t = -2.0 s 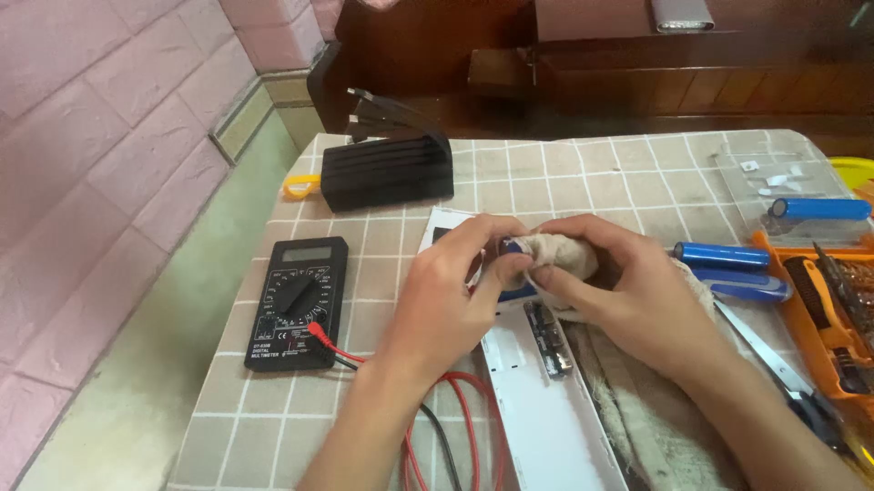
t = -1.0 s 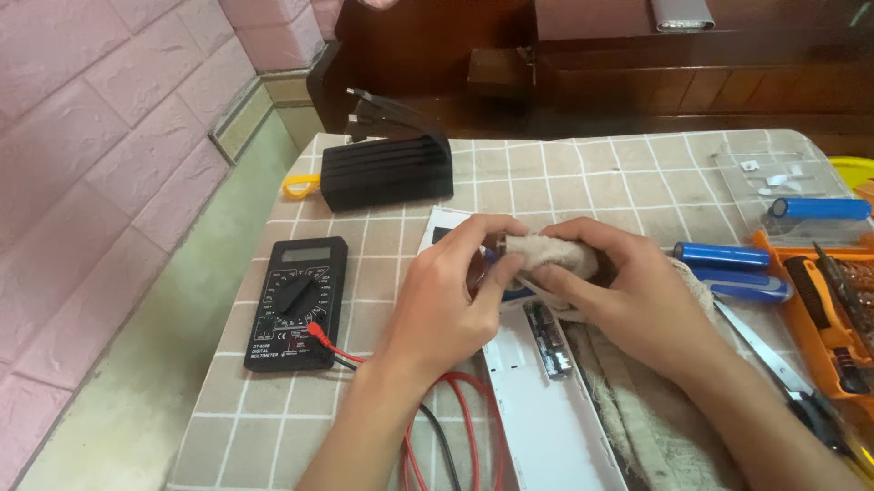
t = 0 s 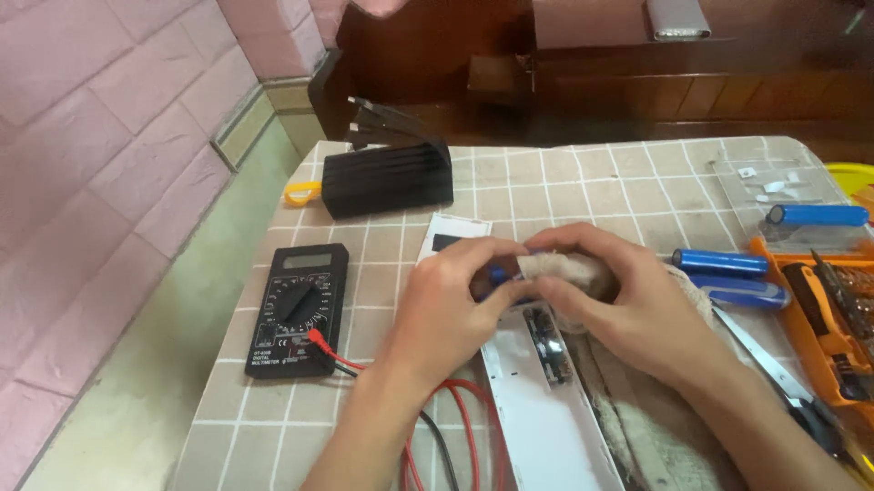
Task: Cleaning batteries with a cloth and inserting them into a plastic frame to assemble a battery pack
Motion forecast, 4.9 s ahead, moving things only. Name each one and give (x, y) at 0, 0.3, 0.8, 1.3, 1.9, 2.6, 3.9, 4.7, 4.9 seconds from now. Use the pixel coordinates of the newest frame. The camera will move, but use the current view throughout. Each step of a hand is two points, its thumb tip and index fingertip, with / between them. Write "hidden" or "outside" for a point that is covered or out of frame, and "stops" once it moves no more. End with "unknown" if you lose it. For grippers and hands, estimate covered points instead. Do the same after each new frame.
blue cylindrical battery: (511, 271) (521, 272) (524, 263) (526, 261) (561, 233) (520, 273) (522, 265) (525, 263) (524, 274)
beige cloth: (565, 276) (573, 273) (572, 275) (576, 279) (583, 275) (576, 280) (573, 289) (575, 290) (578, 296)
left hand: (532, 281)/(528, 254) (532, 287)/(529, 267) (531, 275)/(517, 272) (520, 273)/(533, 248) (480, 238)/(465, 190) (521, 284)/(540, 260) (496, 248)/(478, 296) (496, 246)/(507, 253) (491, 246)/(500, 275)
right hand: (544, 279)/(527, 252) (543, 269)/(547, 271) (535, 274)/(533, 269) (541, 269)/(527, 264) (576, 229)/(545, 245) (543, 271)/(533, 273) (553, 259)/(532, 241) (559, 278)/(548, 258) (561, 282)/(561, 273)

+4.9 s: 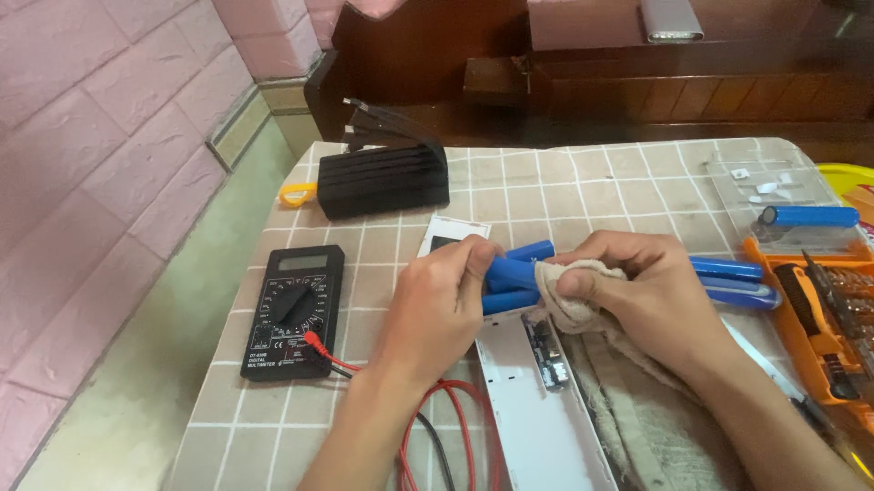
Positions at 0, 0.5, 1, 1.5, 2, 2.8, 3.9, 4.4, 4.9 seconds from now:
blue cylindrical battery: (519, 274) (516, 263) (523, 254) (534, 241) (517, 260) (524, 265) (481, 231) (509, 276) (510, 273)
beige cloth: (572, 296) (568, 285) (571, 287) (576, 276) (570, 287) (569, 286) (549, 293) (561, 288) (556, 293)
left hand: (486, 247)/(495, 275) (514, 257)/(506, 255) (492, 243)/(511, 239) (418, 206)/(448, 209) (484, 263)/(503, 245) (529, 282)/(507, 253) (489, 238)/(470, 196) (526, 275)/(528, 261) (500, 239)/(518, 261)
right hand: (556, 282)/(555, 273) (545, 280)/(531, 253) (546, 267)/(535, 236) (565, 239)/(542, 230) (546, 280)/(533, 247) (534, 283)/(525, 257) (533, 287)/(523, 256) (544, 264)/(525, 244) (540, 294)/(531, 259)

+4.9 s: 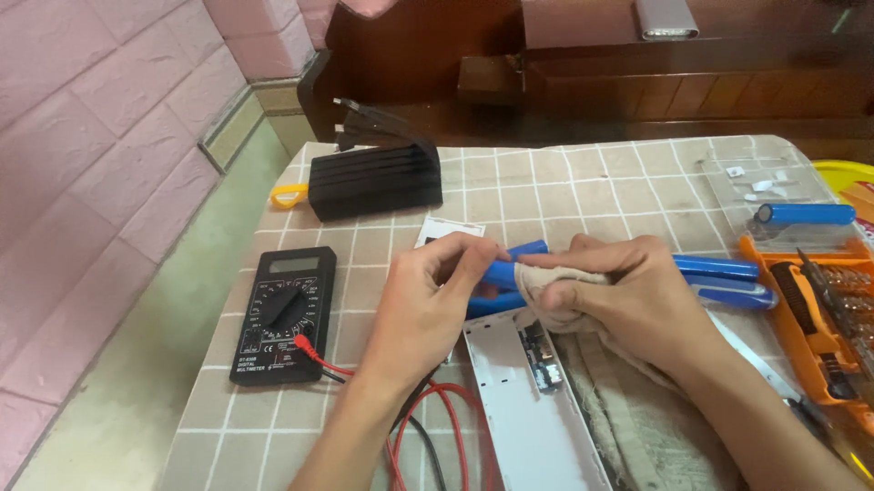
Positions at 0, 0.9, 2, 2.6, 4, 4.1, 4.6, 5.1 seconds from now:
blue cylindrical battery: (503, 274) (531, 258) (510, 263) (510, 258) (513, 278) (504, 269) (511, 262) (500, 258)
beige cloth: (550, 295) (570, 287) (559, 281) (561, 293) (564, 290) (555, 286) (563, 283) (560, 281)
left hand: (491, 240)/(511, 262) (518, 278)/(518, 255) (500, 256)/(479, 289) (523, 269)/(493, 285) (523, 285)/(519, 266) (517, 278)/(506, 259) (503, 274)/(521, 239) (503, 268)/(514, 237)
right hand: (534, 295)/(525, 259) (575, 223)/(530, 233) (531, 275)/(516, 250) (525, 293)/(506, 261) (551, 247)/(530, 284) (544, 274)/(515, 244) (540, 263)/(539, 256) (532, 273)/(538, 250)

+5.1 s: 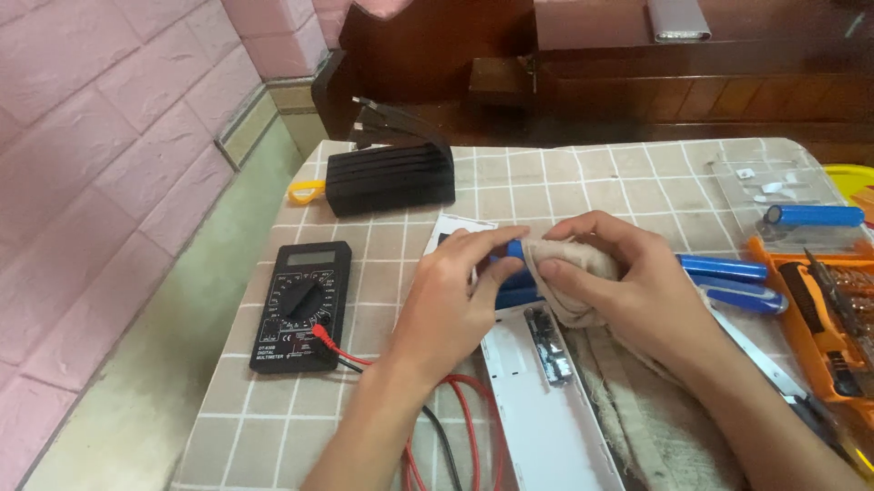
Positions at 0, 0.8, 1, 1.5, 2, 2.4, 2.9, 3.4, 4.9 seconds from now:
blue cylindrical battery: (513, 251) (522, 268) (527, 261) (516, 255) (491, 217) (520, 246) (533, 242) (548, 239) (548, 239)
blue cylindrical battery: (721, 269) (721, 269) (721, 269) (721, 269) (721, 269) (721, 269) (721, 269) (734, 272) (534, 258)
beige cloth: (571, 276) (573, 278) (572, 277) (572, 278) (583, 280) (590, 311) (597, 301) (725, 307) (572, 293)
left hand: (516, 262)/(527, 232) (517, 252)/(510, 269) (516, 253)/(502, 291) (486, 240)/(483, 283) (449, 211)/(451, 263) (505, 251)/(498, 236) (596, 208)/(598, 203) (699, 271)/(695, 243) (511, 234)/(516, 272)
right hand: (544, 267)/(550, 246) (546, 258)/(538, 249) (562, 243)/(537, 236) (555, 251)/(535, 237) (551, 255)/(546, 263) (569, 261)/(590, 304) (576, 284)/(592, 312) (588, 245)/(586, 277) (564, 280)/(546, 248)

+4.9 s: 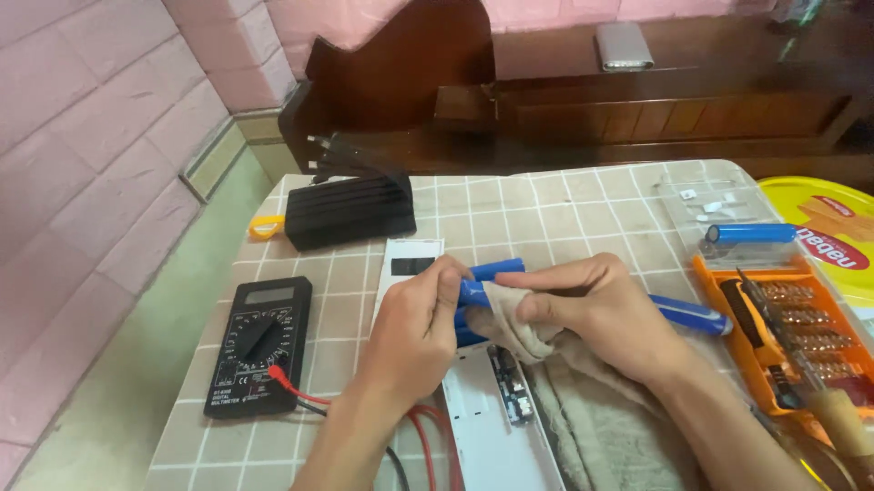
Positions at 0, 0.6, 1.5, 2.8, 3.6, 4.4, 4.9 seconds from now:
blue cylindrical battery: (477, 293) (486, 292) (484, 292) (489, 284) (496, 280) (492, 282) (494, 287)
beige cloth: (520, 322) (513, 320) (537, 317) stops
left hand: (454, 270)/(465, 305) (463, 274)/(479, 289) (487, 293)/(488, 280) (478, 285)/(481, 274) stops
right hand: (511, 310)/(495, 278) (516, 311)/(495, 280) (534, 284)/(504, 275) (533, 269)/(541, 287) stops

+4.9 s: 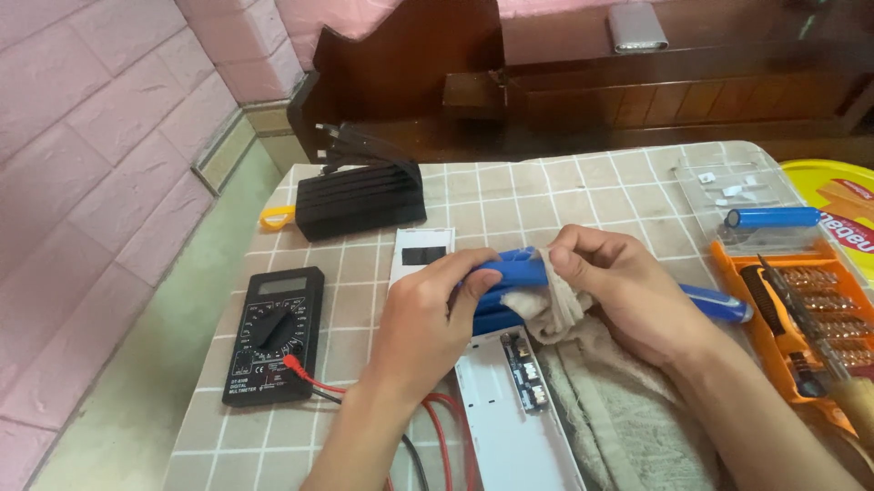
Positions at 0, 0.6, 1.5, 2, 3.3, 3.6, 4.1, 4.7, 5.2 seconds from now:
right hand: (549, 251)/(551, 276) (547, 261)/(547, 276) (536, 274)/(529, 263) (544, 262)/(524, 263) (545, 263)/(528, 262) (541, 267)/(529, 268) (541, 266)/(534, 271) (550, 249)/(552, 278) (545, 262)/(546, 280)

